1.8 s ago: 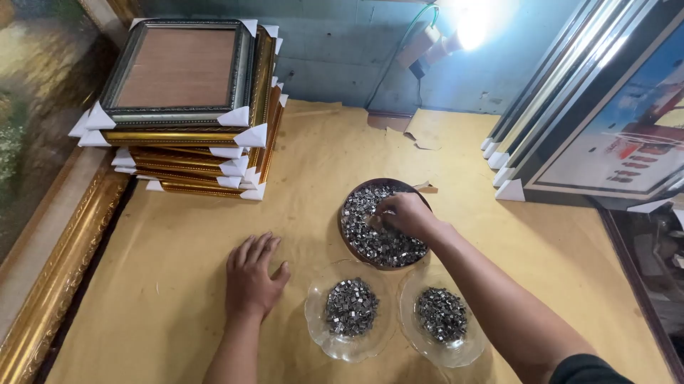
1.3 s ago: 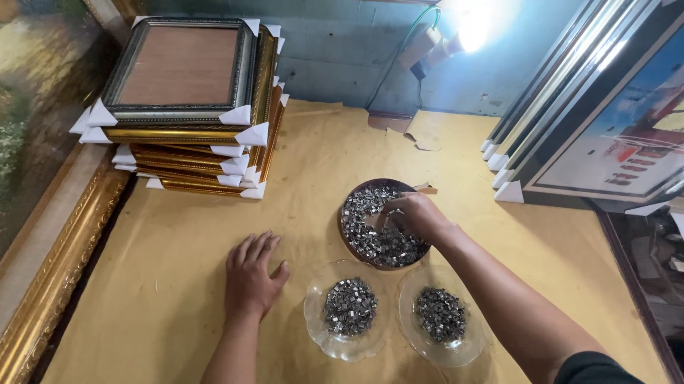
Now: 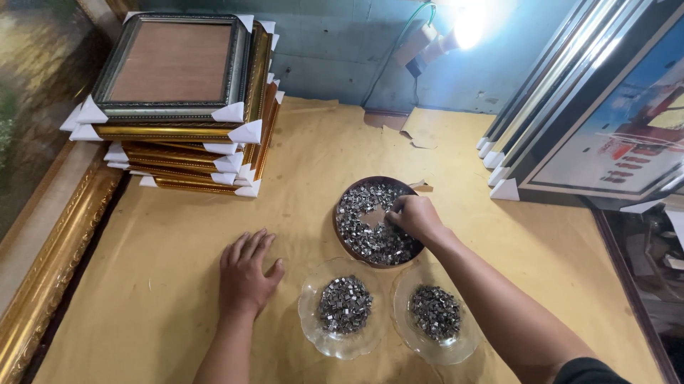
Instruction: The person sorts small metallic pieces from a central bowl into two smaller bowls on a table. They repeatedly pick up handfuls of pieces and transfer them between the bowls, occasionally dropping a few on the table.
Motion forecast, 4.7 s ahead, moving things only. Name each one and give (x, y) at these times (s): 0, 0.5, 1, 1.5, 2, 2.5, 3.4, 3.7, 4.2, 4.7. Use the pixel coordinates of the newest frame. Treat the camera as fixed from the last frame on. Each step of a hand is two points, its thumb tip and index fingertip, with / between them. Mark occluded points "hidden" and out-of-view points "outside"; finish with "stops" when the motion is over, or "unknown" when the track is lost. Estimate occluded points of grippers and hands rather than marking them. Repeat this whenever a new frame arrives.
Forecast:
handful of small metal pieces: (390, 214) (392, 199) (375, 213) (388, 196) (379, 207) (389, 198) (466, 262) (488, 293) hidden hidden
right hand: (388, 215)/(390, 217) (392, 203)/(396, 201) (378, 213)/(375, 211) (389, 197)/(390, 195) (374, 207)/(379, 209) (387, 199)/(385, 201) (470, 240)/(462, 243) (487, 266)/(475, 261) (392, 284)/(370, 272) (409, 277)/(400, 265)

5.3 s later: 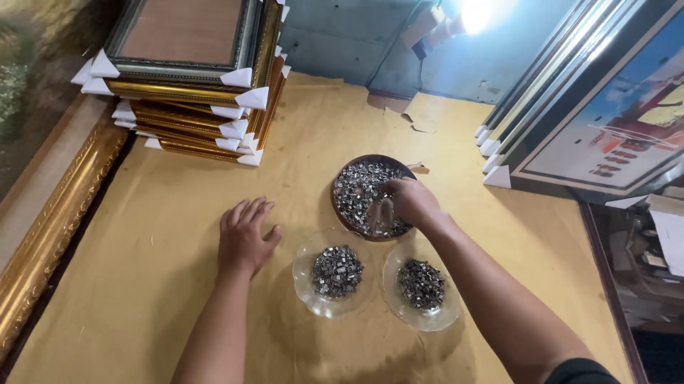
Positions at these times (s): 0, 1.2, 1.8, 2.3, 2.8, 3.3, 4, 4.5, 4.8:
right hand: (391, 197)/(380, 190) (382, 218)/(386, 213) (384, 203)/(384, 200) (377, 205)/(379, 203) (377, 202)/(375, 200) (379, 203)/(377, 200) (383, 196)/(386, 193) (378, 197)/(375, 194) (377, 199)/(372, 193)

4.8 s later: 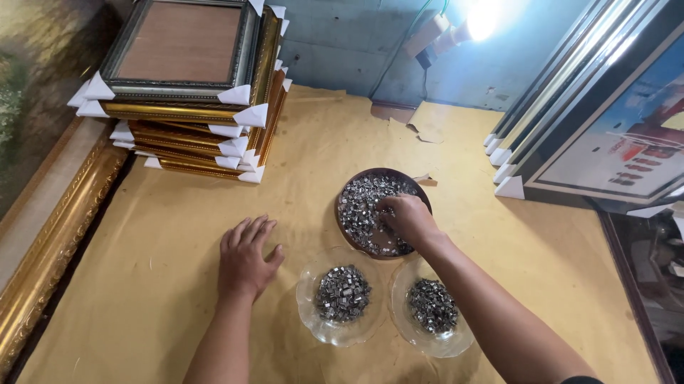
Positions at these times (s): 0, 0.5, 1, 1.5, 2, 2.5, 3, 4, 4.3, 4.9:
handful of small metal pieces: (381, 210) (391, 213) (386, 215) (387, 215) (384, 200) (389, 201) (375, 211) (371, 241) (369, 241) (364, 243)
right hand: (382, 216)/(377, 210) (390, 217)/(388, 214) (387, 221)/(381, 217) (386, 222)/(384, 218) (383, 201)/(383, 200) (384, 205)/(388, 205) (373, 211)/(377, 209) (369, 226)/(356, 233) (350, 231)/(324, 239) (369, 244)/(361, 242)

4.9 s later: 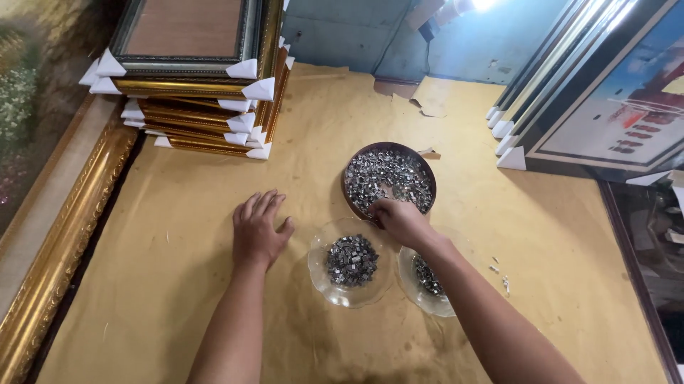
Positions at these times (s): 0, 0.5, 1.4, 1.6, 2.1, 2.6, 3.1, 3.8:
handful of small metal pieces: (373, 213) (383, 207) (391, 191) (387, 188) (391, 188) (391, 191) (389, 185) (386, 189)
right hand: (378, 213)/(370, 213) (383, 208)/(380, 204) (392, 193)/(389, 192) (389, 193)/(385, 188) (393, 190)/(388, 188) (387, 193)/(390, 191) (390, 185)/(387, 182) (384, 191)/(385, 187)

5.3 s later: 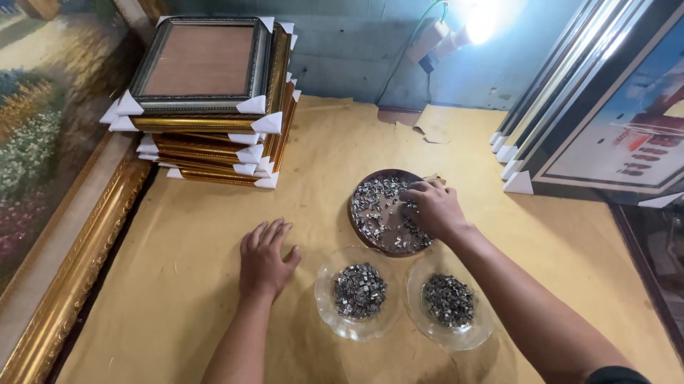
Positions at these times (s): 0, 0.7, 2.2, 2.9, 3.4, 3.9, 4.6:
handful of small metal pieces: (407, 202) (405, 198) (379, 201) (378, 200) (378, 200) stops
right hand: (405, 212)/(399, 199) (405, 198)/(408, 197) (377, 200)/(375, 203) (377, 208)/(375, 207) (379, 205)/(376, 204) (373, 201)/(374, 201) (373, 198)/(374, 199)

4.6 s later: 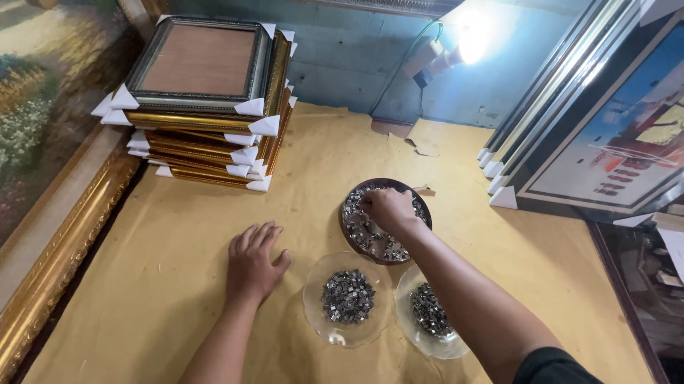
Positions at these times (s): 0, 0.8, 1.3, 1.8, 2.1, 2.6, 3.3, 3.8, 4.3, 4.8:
handful of small metal pieces: (367, 204) (366, 200) (372, 196) (358, 208) (358, 207) (362, 202) (380, 201) (375, 208) (381, 201) (385, 200)
right hand: (365, 206)/(366, 208) (364, 206)/(363, 206) (369, 193)/(365, 199) (356, 215)/(355, 214) (357, 213)/(354, 210) (360, 210)/(357, 206) (381, 206)/(374, 205) (373, 209)/(372, 208) (380, 202)/(380, 200) (384, 197)/(387, 204)

